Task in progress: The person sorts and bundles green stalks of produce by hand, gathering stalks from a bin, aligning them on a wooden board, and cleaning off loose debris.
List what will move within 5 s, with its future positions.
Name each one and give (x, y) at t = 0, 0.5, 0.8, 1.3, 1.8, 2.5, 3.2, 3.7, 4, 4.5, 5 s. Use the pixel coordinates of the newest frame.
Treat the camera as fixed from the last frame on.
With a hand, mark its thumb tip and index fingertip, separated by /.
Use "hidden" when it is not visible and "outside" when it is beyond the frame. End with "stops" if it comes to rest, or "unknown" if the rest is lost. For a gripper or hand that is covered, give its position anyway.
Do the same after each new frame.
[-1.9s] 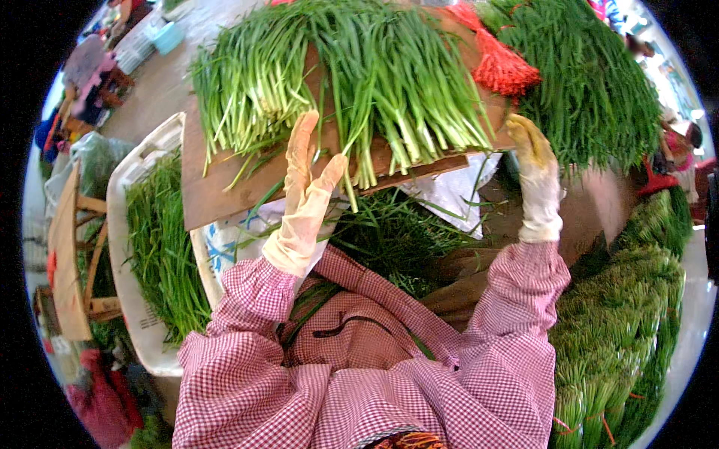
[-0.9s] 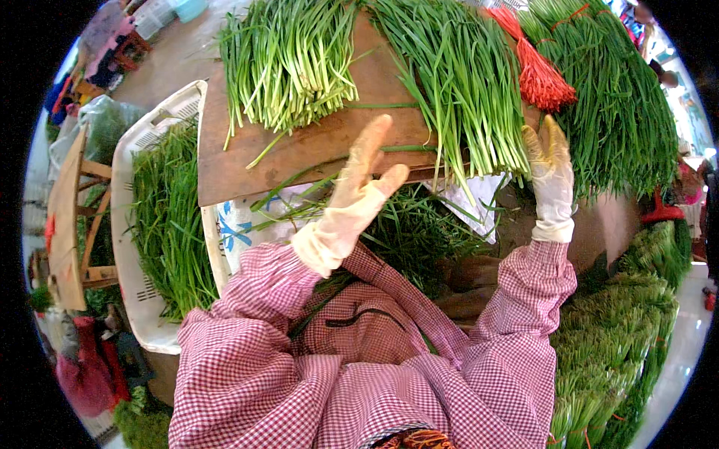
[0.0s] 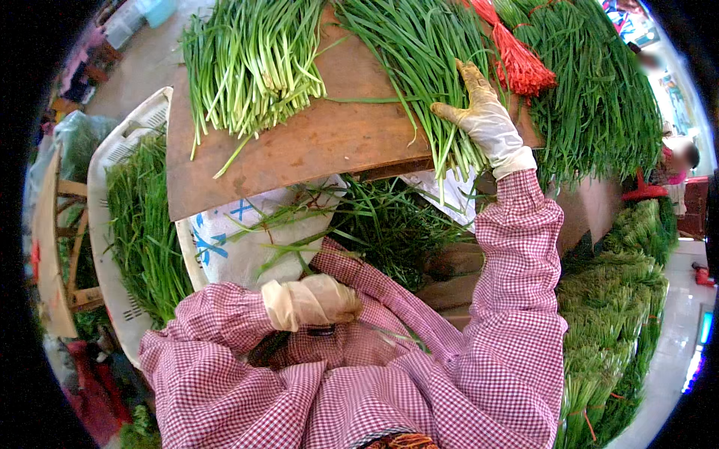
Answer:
bunch of green chives: (421, 67) (427, 61) (446, 86) stops
clump of loose chive leaves: (376, 328) (386, 305) (386, 305) hidden hidden hidden hidden hidden hidden hidden hidden
thin chive leaf: (402, 107) (402, 108) (382, 116) (378, 192) (384, 199) hidden hidden hidden hidden hidden hidden
single chive stalk: hidden hidden hidden hidden (412, 142) (392, 148) (369, 158) (377, 140) (379, 151) (379, 151) (382, 156)
single chive stalk: hidden hidden hidden hidden hidden hidden (373, 100) (396, 111) (392, 117) (405, 110) (397, 129)
left hand: (355, 304)/(360, 299) (395, 109)/(400, 97) (393, 122)/(396, 110) (367, 306)/(376, 288) (376, 128)/(405, 107) (354, 140)/(390, 120) (352, 164)/(341, 147) (377, 151)/(363, 133) (355, 163)/(350, 141) (351, 243)/(346, 230) (383, 179)/(390, 182)
right hand: (434, 109)/(460, 63) (432, 109)/(458, 62) (432, 101)/(456, 61) (440, 91)/(458, 61) (492, 132)/(505, 103) (355, 254)/(353, 250) (381, 197)/(371, 211) (383, 179)/(376, 190) (399, 165)/(382, 182) (404, 170)/(387, 185) (396, 196)/(388, 202)

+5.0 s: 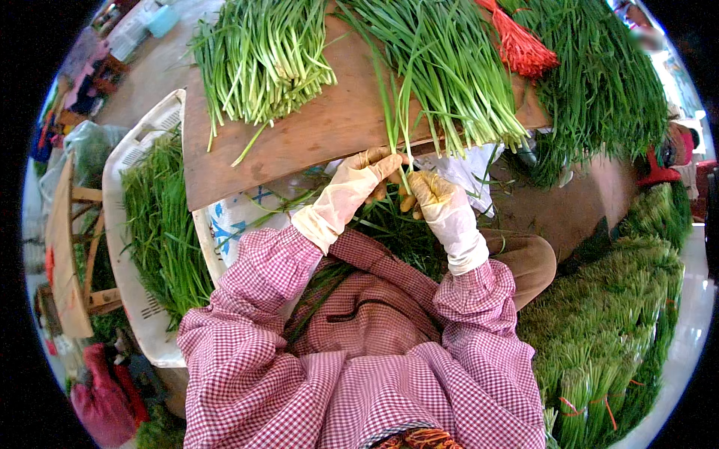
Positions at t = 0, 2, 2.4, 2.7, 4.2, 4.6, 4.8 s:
left hand: (395, 161)/(402, 165) (409, 95)/(447, 71) (418, 100)/(440, 71) (402, 104)/(433, 72) (436, 87)/(448, 84) (422, 87)/(431, 77) (427, 91)/(452, 63)
right hand: (409, 178)/(402, 185) (444, 133)/(441, 109) (449, 145)/(455, 120) (450, 151)/(456, 134) (478, 121)/(485, 89) (481, 117)/(490, 91) (447, 121)/(448, 96)

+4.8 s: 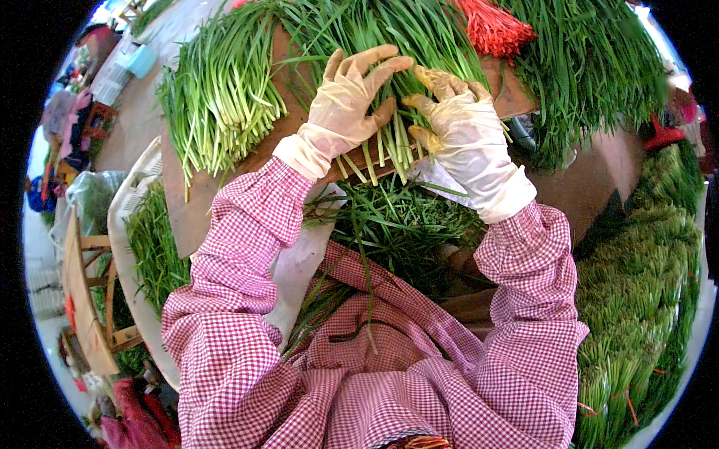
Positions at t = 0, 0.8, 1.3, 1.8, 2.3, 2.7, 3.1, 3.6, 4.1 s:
bunch of green chives: (388, 62) (382, 59) (378, 53) (379, 50) (377, 50) (375, 48) (370, 48) (369, 45) (367, 42)
left hand: (388, 98)/(408, 61) (390, 100)/(416, 71) (399, 100)/(422, 67) (396, 100)/(417, 66) (399, 98)/(418, 66) (397, 99)/(419, 65) (397, 98)/(417, 61) (399, 98)/(413, 54) (399, 98)/(409, 54)
right hand: (416, 128)/(412, 99) (433, 312)/(437, 301) (436, 112)/(450, 105) (433, 116)/(447, 103) (442, 109)/(458, 105) (433, 110)/(448, 101) (434, 101)/(448, 100) (429, 95)/(444, 91) (421, 86)/(437, 85)

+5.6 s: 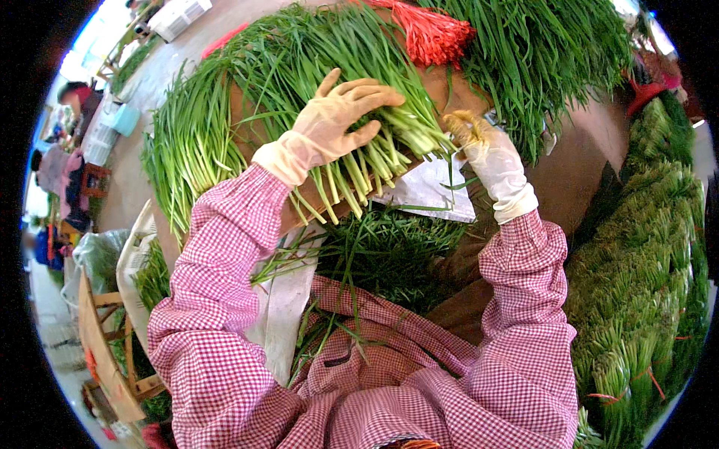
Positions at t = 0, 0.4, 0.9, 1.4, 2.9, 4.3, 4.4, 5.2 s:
bunch of green chives: (343, 90) (338, 91) (334, 99) (322, 110) (327, 116) (328, 111) stops
left hand: (375, 126)/(399, 99) (368, 144)/(382, 138) (361, 134)/(375, 113) (326, 136)/(346, 103) (353, 149)/(371, 110) (349, 146)/(366, 109) stops
right hand: (446, 122)/(451, 121) (429, 110)/(436, 94) (394, 135)/(393, 98) (419, 127)/(423, 92) (384, 178)/(370, 153) (375, 166)/(371, 150) (375, 165)/(371, 150) (415, 200)/(418, 187)

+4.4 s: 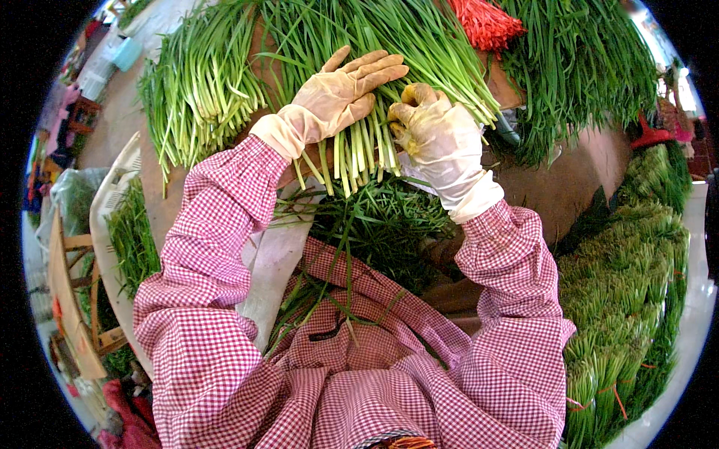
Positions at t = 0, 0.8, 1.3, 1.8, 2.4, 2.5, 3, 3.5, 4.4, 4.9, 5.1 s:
bunch of green chives: (365, 62) (367, 61) (366, 64) (366, 57) (357, 54) (356, 54) (356, 56) (362, 41) (362, 43) (364, 52) (365, 49)
long green chive leaf: hidden hidden (405, 126) (411, 231) hidden hidden hidden hidden hidden hidden hidden
left hand: (378, 102)/(404, 70) (376, 98)/(399, 71) (369, 98)/(387, 100) (384, 102)/(384, 100) (384, 104)/(385, 99) (385, 104)/(384, 99) (372, 101)/(380, 96) (415, 67)/(444, 57) (415, 72)/(446, 61) (406, 72)/(437, 51) (405, 68)/(440, 47)
right hand: (401, 128)/(400, 112) (443, 171)/(445, 160) (425, 144)/(410, 151) (460, 310)/(441, 313) (418, 127)/(423, 122) (418, 135)/(423, 130) (404, 239)/(413, 233) (440, 96)/(438, 96) (437, 108)/(445, 105) (410, 274)/(412, 261) (467, 158)/(483, 144)

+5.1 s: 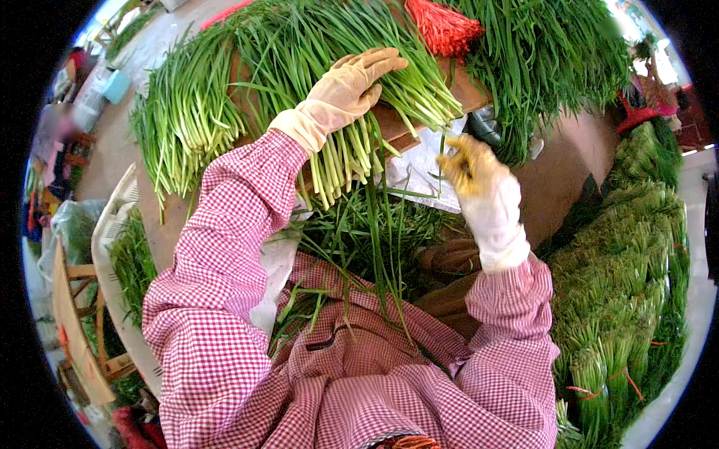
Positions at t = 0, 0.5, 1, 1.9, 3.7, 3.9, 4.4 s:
long green chive leaf: (377, 247) (363, 225) hidden hidden hidden hidden hidden
left hand: (374, 85)/(403, 62) (377, 88)/(408, 66) (371, 91)/(391, 79) (367, 97)/(367, 89) (393, 101)/(411, 79) stops
right hand: (436, 163)/(453, 147) (347, 245)/(355, 234) (435, 166)/(445, 151) (449, 140)/(452, 130) (405, 125)/(408, 122) (412, 134)/(407, 126) (413, 129)/(412, 119)

